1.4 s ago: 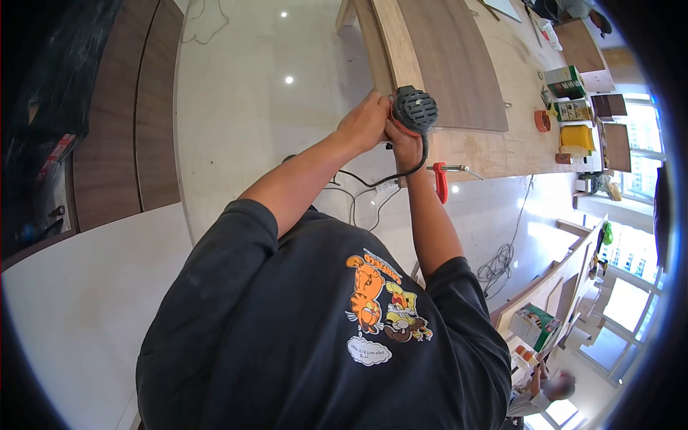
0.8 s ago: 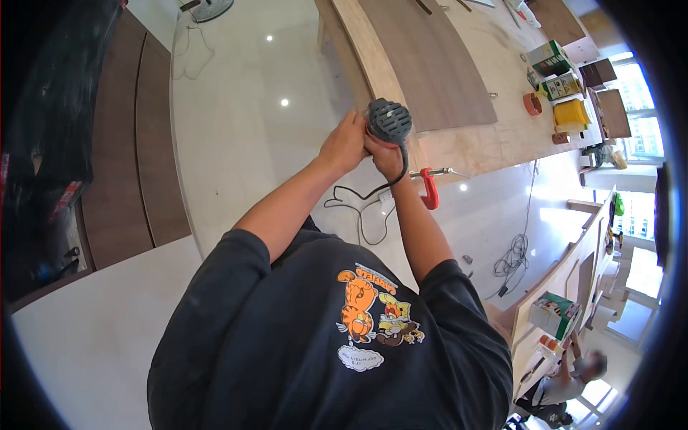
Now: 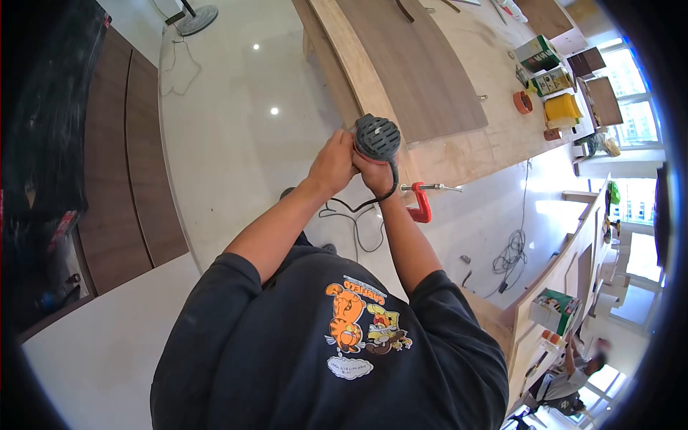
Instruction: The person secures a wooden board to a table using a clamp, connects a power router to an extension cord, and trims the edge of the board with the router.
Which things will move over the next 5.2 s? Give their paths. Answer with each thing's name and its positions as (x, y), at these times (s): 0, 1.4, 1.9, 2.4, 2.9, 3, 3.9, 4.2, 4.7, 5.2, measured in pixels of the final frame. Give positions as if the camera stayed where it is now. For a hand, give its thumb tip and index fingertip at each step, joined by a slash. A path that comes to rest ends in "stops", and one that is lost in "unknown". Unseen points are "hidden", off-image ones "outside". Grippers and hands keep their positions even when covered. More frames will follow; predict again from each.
orange and gray corded trim router: (374, 141) (197, 149) (229, 130) (277, 158) (300, 210) (300, 207) (364, 156) (391, 124) (381, 126) (321, 161)
left hand: (359, 165)/(354, 142) (213, 160)/(203, 143) (242, 145)/(239, 131) (288, 178)/(290, 156) (282, 182)/(292, 173) (280, 184)/(291, 172) (341, 176)/(357, 99) (357, 156)/(377, 76) (366, 163)/(370, 93) (323, 192)/(307, 129)
right hand: (349, 152)/(361, 136) (190, 163)/(190, 128) (224, 134)/(233, 110) (288, 156)/(294, 138) (298, 203)/(295, 187) (297, 201)/(296, 184) (321, 156)/(345, 130) (354, 125)/(366, 112) (347, 125)/(360, 115) (315, 166)/(336, 144)

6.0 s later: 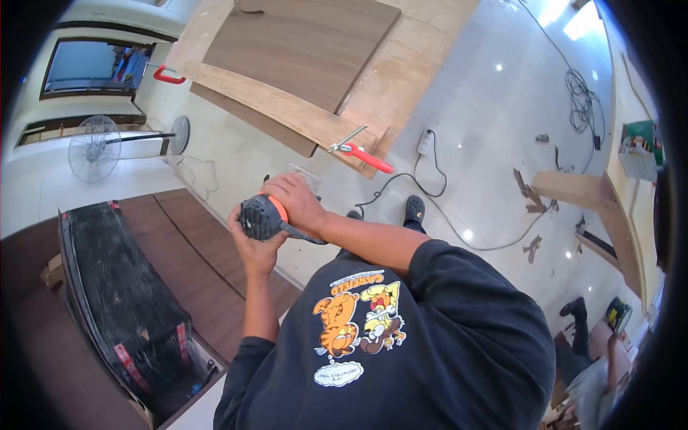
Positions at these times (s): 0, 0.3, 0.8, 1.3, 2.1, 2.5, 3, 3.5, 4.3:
orange and gray corded trim router: (269, 213) (262, 213) (255, 168) (238, 132) (236, 120) (265, 98) (229, 137) (226, 211) (182, 178)
left hand: (289, 230)/(242, 204) (283, 230)/(237, 208) (262, 244)/(242, 236) (241, 229)/(239, 226) (203, 193)/(204, 191) (209, 188)/(210, 188) (181, 133)/(183, 132) (170, 155)/(169, 153) (179, 197)/(194, 160)
right hand: (271, 210)/(261, 193) (265, 212)/(255, 194) (245, 194)/(241, 169) (230, 142)/(234, 124) (232, 113)/(236, 99) (260, 89)/(268, 78) (227, 129)/(235, 122) (218, 204)/(237, 199) (170, 186)/(185, 149)

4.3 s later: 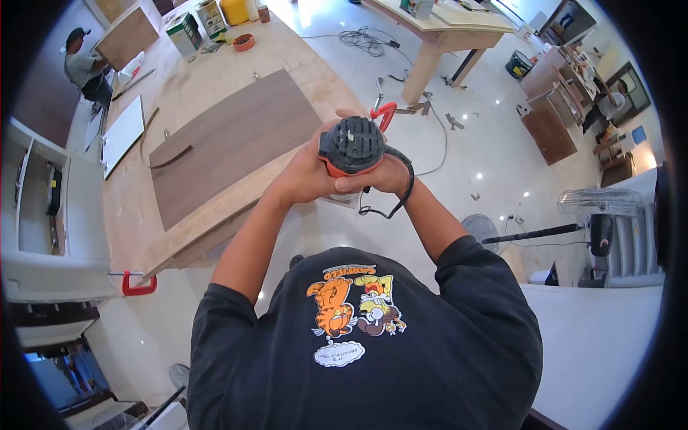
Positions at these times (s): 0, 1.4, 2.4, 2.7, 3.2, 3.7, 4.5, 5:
orange and gray corded trim router: (351, 153) (369, 204) (325, 224) (251, 231) (210, 253) (159, 272) (150, 275) (150, 273)
left hand: (359, 186)/(349, 126) (346, 220)/(356, 190) (313, 239)/(330, 204) (234, 249)/(253, 217) (213, 281)/(190, 237) (157, 292)/(139, 263) (144, 297)/(128, 269) (145, 290)/(128, 262)
right hand: (340, 191)/(333, 125) (344, 209)/(364, 187) (304, 221)/(319, 206) (245, 232)/(253, 219) (210, 245)/(221, 231) (165, 270)/(174, 259) (162, 282)/(167, 274) (161, 281)/(166, 272)

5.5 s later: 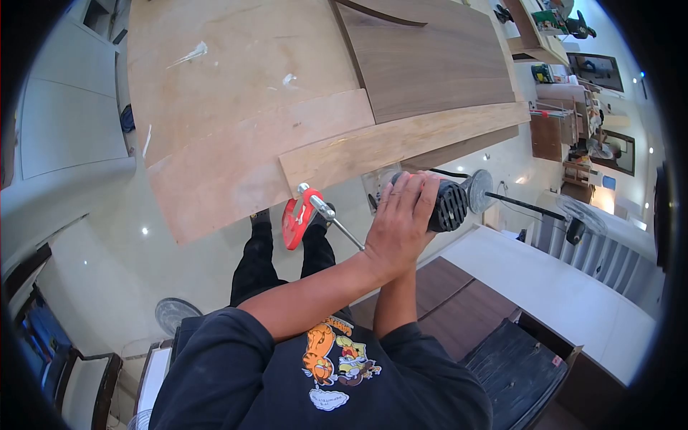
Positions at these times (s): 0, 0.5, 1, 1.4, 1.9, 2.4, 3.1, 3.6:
orange and gray corded trim router: (426, 201) (427, 205) (432, 204) (434, 201) stops
left hand: (433, 227)/(434, 177) (433, 231)/(433, 181) (435, 232)/(438, 187) (437, 231)/(441, 192) (447, 234)/(446, 188) (446, 232)/(446, 188) stops
right hand: (405, 204)/(412, 191) (408, 208)/(431, 186) (414, 209)/(441, 190) (414, 205)/(439, 186) (420, 205)/(450, 187) (423, 205)/(450, 186) (420, 203)/(447, 185) (418, 202)/(447, 184)

